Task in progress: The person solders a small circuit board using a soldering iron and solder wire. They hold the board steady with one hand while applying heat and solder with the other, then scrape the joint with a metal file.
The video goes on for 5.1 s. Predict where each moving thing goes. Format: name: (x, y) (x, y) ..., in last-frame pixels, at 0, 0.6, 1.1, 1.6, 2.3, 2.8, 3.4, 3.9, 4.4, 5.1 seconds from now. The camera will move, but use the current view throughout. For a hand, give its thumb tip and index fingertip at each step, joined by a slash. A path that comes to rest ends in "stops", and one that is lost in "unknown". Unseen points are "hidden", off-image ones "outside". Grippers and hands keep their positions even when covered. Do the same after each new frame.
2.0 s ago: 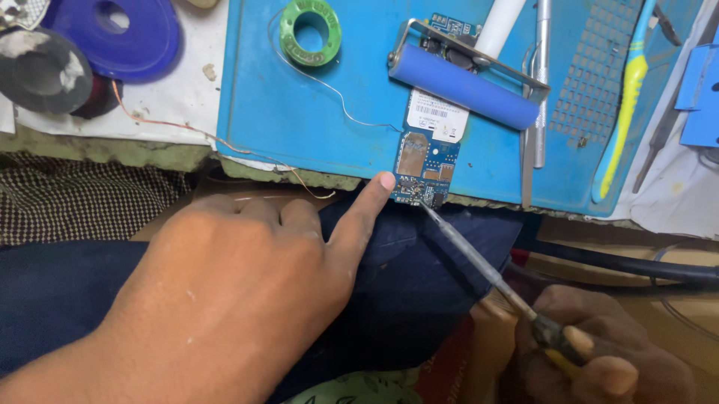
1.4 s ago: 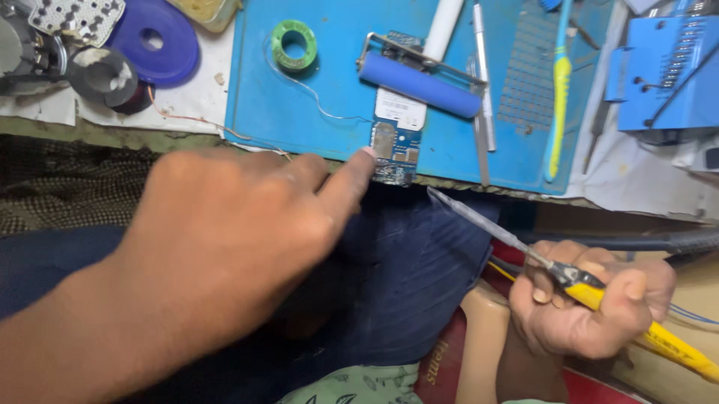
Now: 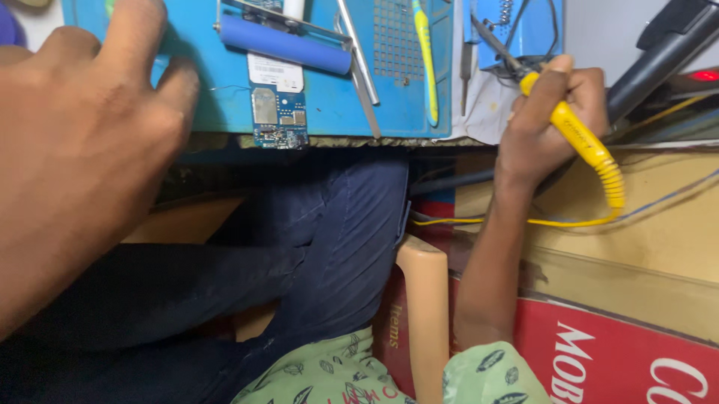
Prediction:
yellow soldering iron: (532, 85) (518, 87) (521, 77) (527, 92) (559, 183) (559, 137) (538, 123) (535, 124) (525, 115) (532, 152)
left hand: (134, 112)/(143, 69) (118, 129)/(108, 110) (143, 109)/(141, 81) (160, 117)/(146, 84) (207, 188)/(172, 95) (210, 174)/(170, 105) (204, 197)/(170, 115) (187, 196)/(167, 126) (198, 188)/(176, 114) (193, 189)/(169, 136)
right hand: (568, 64)/(550, 98) (554, 73)/(536, 111) (555, 54)/(536, 89) (559, 72)/(542, 110) (599, 170)/(571, 189) (596, 98)/(575, 136) (573, 93)/(552, 125) (573, 112)/(550, 139) (562, 96)/(540, 136) (554, 138)/(547, 144)

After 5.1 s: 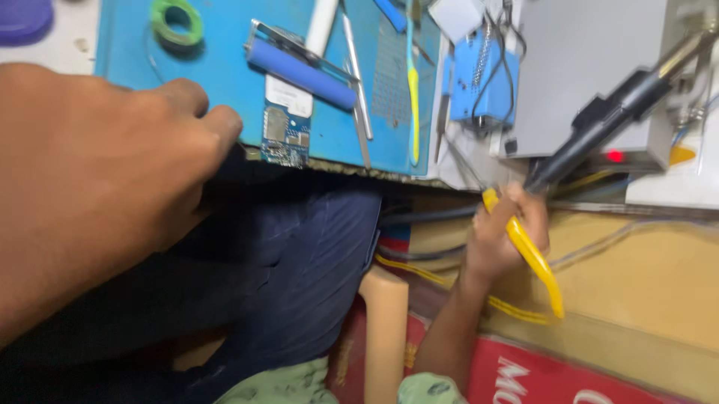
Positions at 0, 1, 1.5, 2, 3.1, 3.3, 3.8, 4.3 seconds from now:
yellow soldering iron: (491, 200) (494, 244) (441, 232) (409, 236) (421, 227) (423, 228) (418, 233) (415, 237)
left hand: (190, 196)/(179, 143) (186, 159)/(197, 126) (211, 120)/(229, 103) (212, 149)/(228, 141) (130, 161)/(129, 138) (128, 150)/(131, 127) (204, 149)/(210, 117) (163, 119)/(184, 112)
right hand: (509, 190)/(503, 195) (511, 234)/(501, 257) (472, 230)/(439, 221) (424, 243)/(427, 225) (434, 250)/(407, 248) (439, 253)/(406, 250) (438, 248)/(424, 228) (435, 255)/(428, 232)

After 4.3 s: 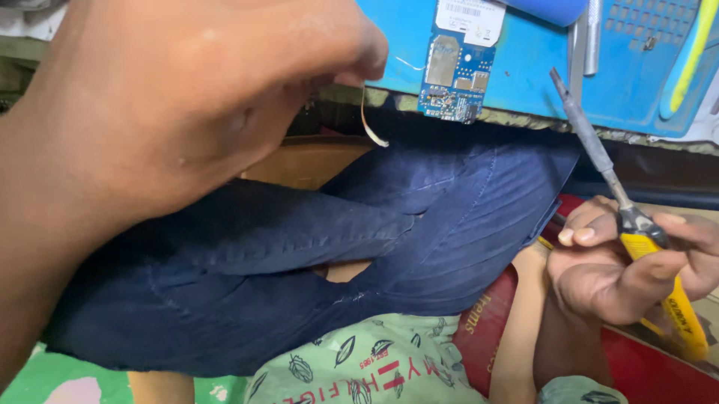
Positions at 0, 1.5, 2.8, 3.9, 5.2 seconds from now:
yellow soldering iron: (638, 231) (563, 278) (565, 289) (545, 278) outside
copper desoldering braid: (364, 112) (370, 85) hidden hidden hidden
left hand: (317, 69)/(338, 59) (397, 120)/(375, 121) (377, 99)/(382, 81) (392, 96)/(382, 79) (400, 92)/(400, 70)
right hand: (672, 270)/(664, 226) (586, 292)/(561, 252) (604, 345)/(605, 282) (564, 331)/(583, 286) outside

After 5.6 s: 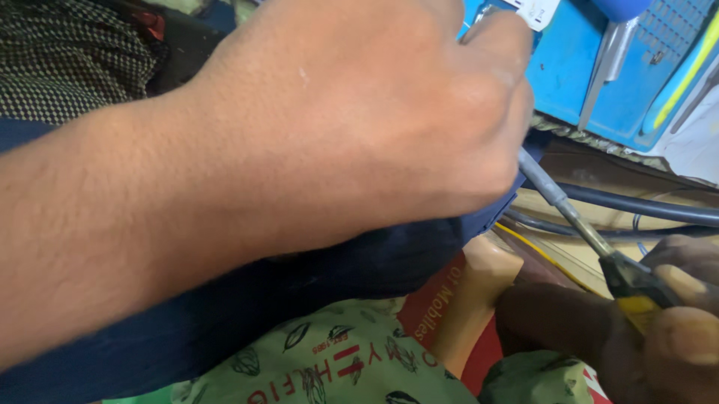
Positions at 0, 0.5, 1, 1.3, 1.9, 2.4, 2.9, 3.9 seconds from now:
yellow soldering iron: (631, 285) (669, 304) (638, 285) (642, 294) (633, 290) (674, 300) (633, 287) (637, 310)
left hand: (433, 89)/(427, 54) (431, 113)/(428, 90) (427, 104)/(430, 82) (432, 100)/(433, 82) (419, 106)/(415, 93) (416, 124)/(414, 102) (416, 122)/(421, 92) (417, 132)/(411, 110)
right hand: (706, 281)/(718, 300) (705, 305)/(706, 309) (694, 297)/(700, 300) (684, 290)/(695, 292) (656, 287)/(674, 283) (627, 295)/(651, 282) (613, 314)/(634, 288) (627, 311)/(659, 294)

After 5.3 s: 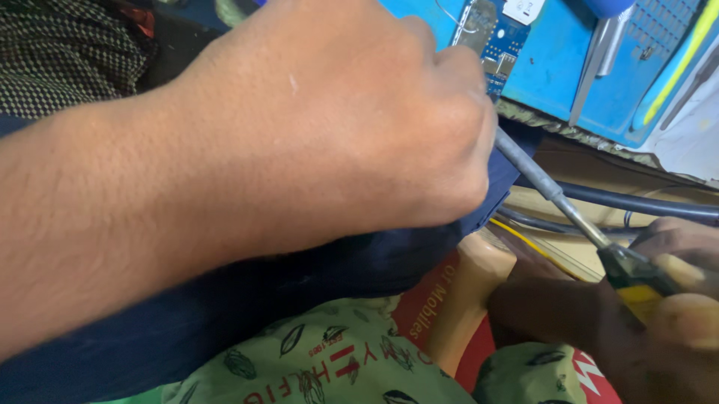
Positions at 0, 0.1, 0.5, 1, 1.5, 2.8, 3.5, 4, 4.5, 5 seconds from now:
yellow soldering iron: (629, 275) (624, 278) (619, 280) (620, 285) (621, 291) (598, 288) (589, 299) (585, 296) (569, 285) (615, 307)
copper desoldering braid: hidden hidden (488, 102) (490, 93) (493, 83) (494, 82) (491, 81) hidden hidden hidden
left hand: (399, 130)/(391, 117) (397, 133)/(391, 116) (387, 131)/(383, 120) (407, 119)/(389, 112) (408, 120)/(392, 112) (412, 119)/(397, 106) (404, 128)/(388, 116) (421, 99)/(408, 83) (372, 52)/(380, 24) (383, 103)/(390, 72)

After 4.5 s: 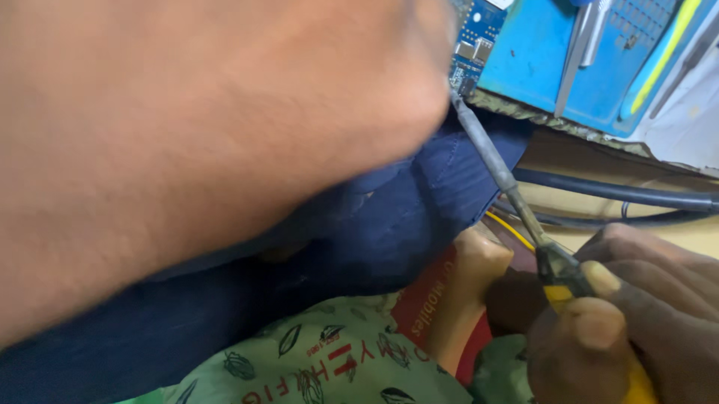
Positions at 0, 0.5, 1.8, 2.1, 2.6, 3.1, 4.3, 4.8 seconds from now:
yellow soldering iron: (559, 275) (605, 296) (615, 283) (606, 281) (583, 271) (564, 279) (559, 267) (546, 266)
copper desoldering braid: hidden hidden hidden hidden hidden (476, 64) (461, 94) (452, 88)
left hand: (343, 46)/(350, 17) (357, 97)/(363, 65) (354, 71)/(368, 46) (365, 70)/(403, 40) (355, 90)/(369, 61) (366, 110)/(371, 94) (355, 137)/(380, 115) (359, 133)/(377, 110)
right hand: (551, 279)/(589, 286) (570, 272)/(597, 302) (578, 261)/(601, 279) (571, 260)/(598, 272) (559, 274)/(587, 261) (562, 324)/(577, 276) (564, 298)/(572, 288) (569, 285)/(570, 286)

